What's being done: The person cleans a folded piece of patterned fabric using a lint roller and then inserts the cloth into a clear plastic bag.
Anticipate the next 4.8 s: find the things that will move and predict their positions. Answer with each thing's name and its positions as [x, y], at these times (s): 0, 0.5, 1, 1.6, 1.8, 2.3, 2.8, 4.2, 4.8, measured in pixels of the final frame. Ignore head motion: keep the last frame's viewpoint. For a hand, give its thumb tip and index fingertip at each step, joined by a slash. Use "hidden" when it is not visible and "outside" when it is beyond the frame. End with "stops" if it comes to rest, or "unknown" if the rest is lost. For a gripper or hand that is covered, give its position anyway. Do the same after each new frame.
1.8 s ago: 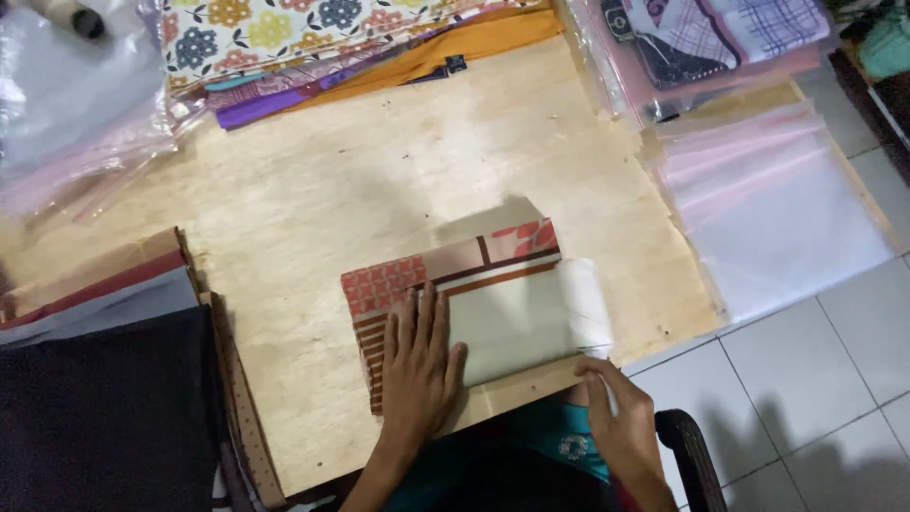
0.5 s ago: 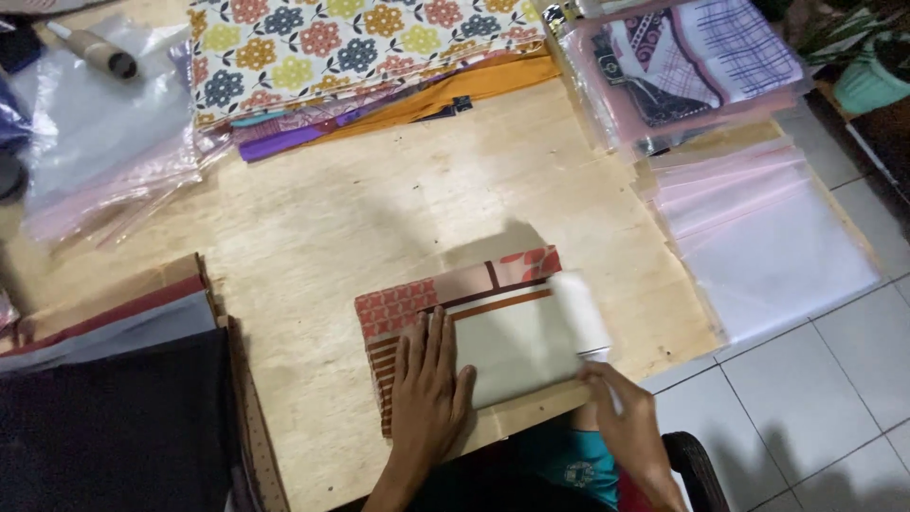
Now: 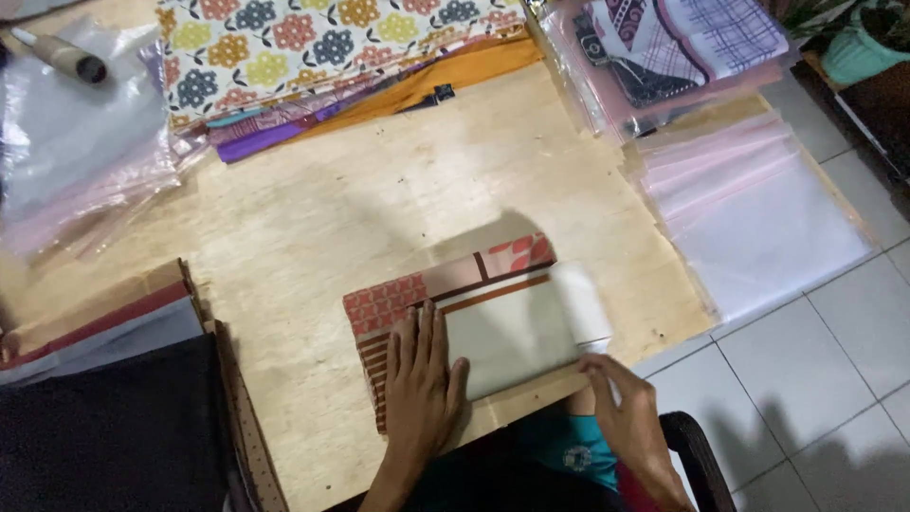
white lint roller: [587, 321] [608, 323] [617, 315] [474, 287] [542, 252] [565, 261] [435, 305] [485, 438] [408, 305]
left hand: [464, 358]/[440, 311] [464, 359]/[441, 311] [464, 360]/[440, 311] [425, 297]/[399, 258] [427, 298]/[399, 259] [425, 301]/[399, 261] [344, 246]/[362, 220] [457, 313]/[467, 295] [477, 465]/[496, 397]
right hand: [591, 370]/[576, 366] [609, 367]/[590, 370] [615, 361]/[597, 359] [491, 339]/[474, 330] [553, 300]/[539, 292] [575, 301]/[560, 297] [480, 327]/[480, 296] [535, 434]/[514, 407] [443, 305]/[435, 288]

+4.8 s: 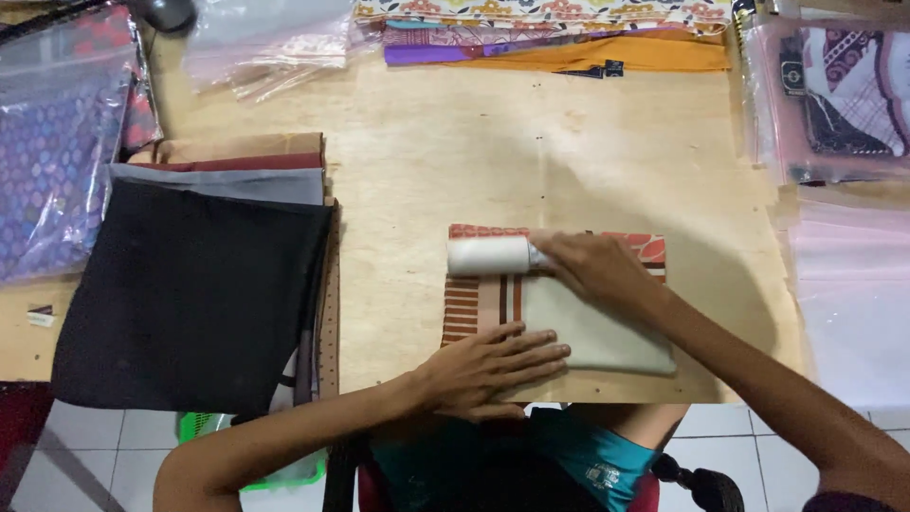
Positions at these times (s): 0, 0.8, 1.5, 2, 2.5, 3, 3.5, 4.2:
white lint roller: [508, 255] [492, 241] [531, 280] [552, 278] [707, 305] [534, 333] [657, 339] [631, 355]
left hand: [525, 421]/[564, 370] [528, 418]/[567, 368] [519, 266]/[505, 219] [522, 271]/[511, 224] [513, 271]/[505, 222] [521, 321]/[497, 260] [525, 318]/[505, 263] [524, 318]/[519, 270]
right hand: [543, 267]/[538, 250] [525, 253]/[524, 233] [518, 347]/[509, 323] [549, 343]/[533, 333] [664, 372]/[651, 358] [533, 401]/[519, 393] [619, 412]/[607, 404] [604, 427]/[589, 420]

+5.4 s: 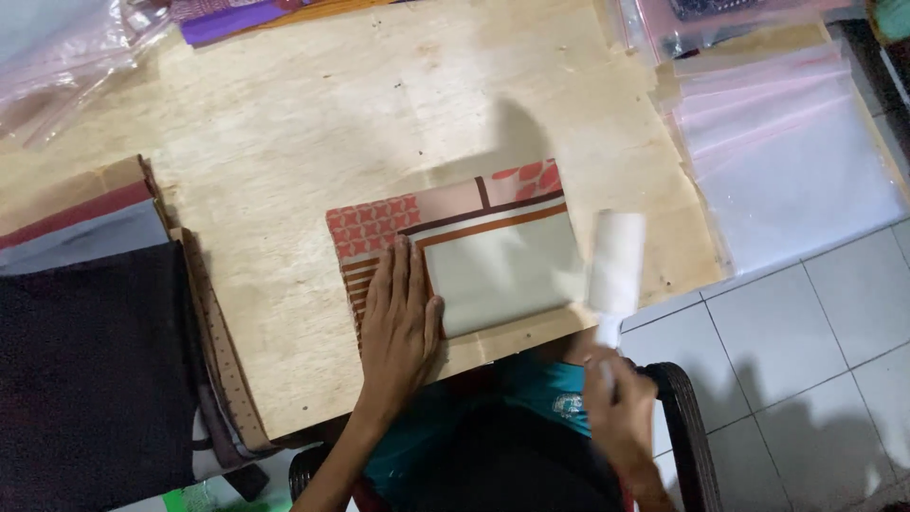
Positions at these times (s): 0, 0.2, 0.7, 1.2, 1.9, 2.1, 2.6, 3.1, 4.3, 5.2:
white lint roller: [613, 292] [512, 306] [639, 261] [562, 205] [419, 236] [401, 249] [486, 324] [520, 293] [516, 156] [555, 250]
left hand: [437, 295]/[418, 246] [437, 295]/[418, 247] [455, 311]/[441, 256] [485, 339]/[491, 287] [350, 167]/[381, 148] [414, 220]/[423, 213] [428, 270]/[429, 227] [399, 329]/[410, 312] [386, 257]/[385, 214] [422, 343]/[424, 329]
right hand: [599, 367]/[583, 362] [520, 375]/[508, 375] [612, 334]/[600, 331] [568, 269]/[558, 261] [468, 244]/[461, 223] [446, 253]/[450, 238] [544, 324]/[531, 323] [565, 299]/[556, 266] [544, 215]/[548, 186] [565, 319]/[580, 283]

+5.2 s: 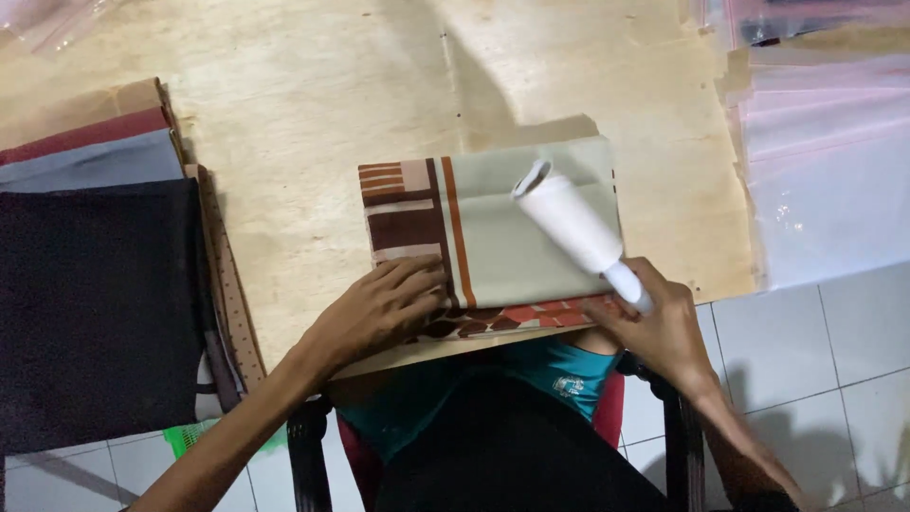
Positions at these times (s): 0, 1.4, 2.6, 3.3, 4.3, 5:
white lint roller: [584, 239] [570, 321] [582, 313] [573, 315] [594, 251] [633, 200]
left hand: [435, 316]/[438, 302] [431, 346]/[430, 342] [490, 330]/[479, 265] [493, 294]/[480, 222] [517, 290]/[498, 171] [508, 319]/[522, 218]
right hand: [585, 311]/[605, 277] [612, 329]/[607, 316] [588, 383]/[581, 368] [573, 387]/[551, 379] [572, 330]/[560, 319] [625, 286]/[617, 255]

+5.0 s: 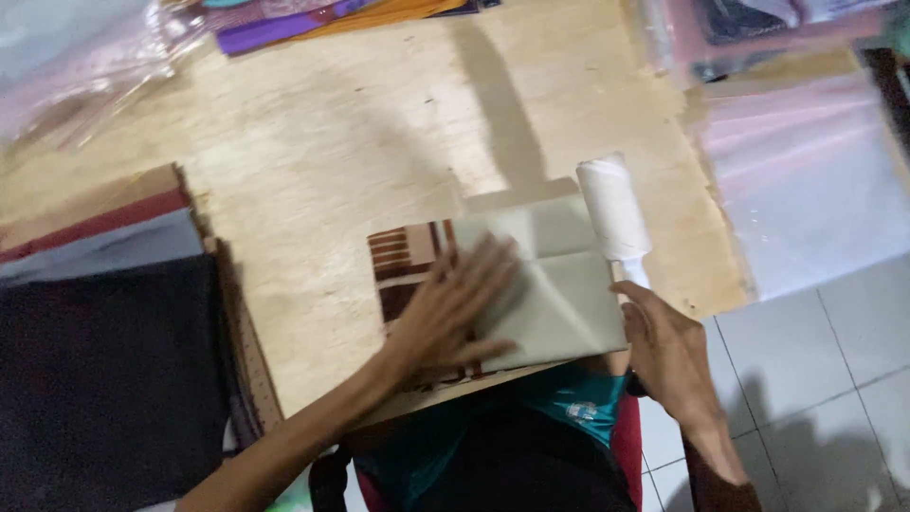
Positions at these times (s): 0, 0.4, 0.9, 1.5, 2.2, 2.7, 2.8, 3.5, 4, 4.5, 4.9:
white lint roller: [621, 232] [446, 311] [417, 235] [461, 265] [457, 311] [430, 339] [441, 404] [475, 270] [603, 269] [431, 346] [530, 325]
left hand: [520, 356]/[522, 260] [509, 409]/[531, 348] [508, 425]/[533, 350] [421, 300]/[433, 275] [422, 263]/[445, 237] [418, 269]/[448, 238] [418, 269]/[448, 238] [459, 280]/[446, 226] [417, 267]/[416, 212] [417, 307]/[439, 264] [471, 363]/[442, 255]
right hand: [626, 313]/[614, 284] [499, 304]/[485, 286] [467, 233]/[464, 213] [507, 278]/[513, 260] [512, 319]/[505, 299] [485, 347]/[475, 326] [495, 398]/[492, 379] [477, 332]/[460, 330] [579, 339]/[570, 326] [428, 413]/[421, 416] [524, 390]/[512, 374]

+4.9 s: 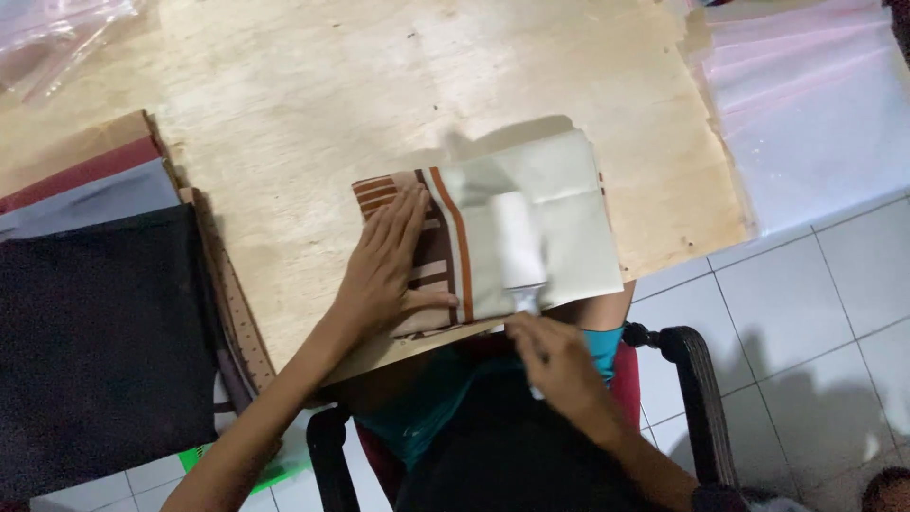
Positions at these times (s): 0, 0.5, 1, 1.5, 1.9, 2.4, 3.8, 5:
white lint roller: [522, 270] [557, 287] [540, 310] [700, 247] [567, 22] [532, 22] stops
folded cream, brown and coral patterned fabric: [491, 235] [491, 235] [491, 235] [491, 235] [491, 235] [482, 232] outside [332, 104]
left hand: [461, 307]/[426, 195] [437, 291]/[409, 201] [435, 354]/[413, 230] [476, 375]/[476, 251] [582, 333]/[636, 268] [586, 300]/[628, 274] outside [330, 109]/[290, 59]
right hand: [517, 334]/[505, 320] [535, 371]/[520, 356] [533, 378]/[518, 363] [679, 310]/[663, 315] [597, 80]/[603, 44] [562, 63]/[569, 18] outside [335, 106]/[325, 58]

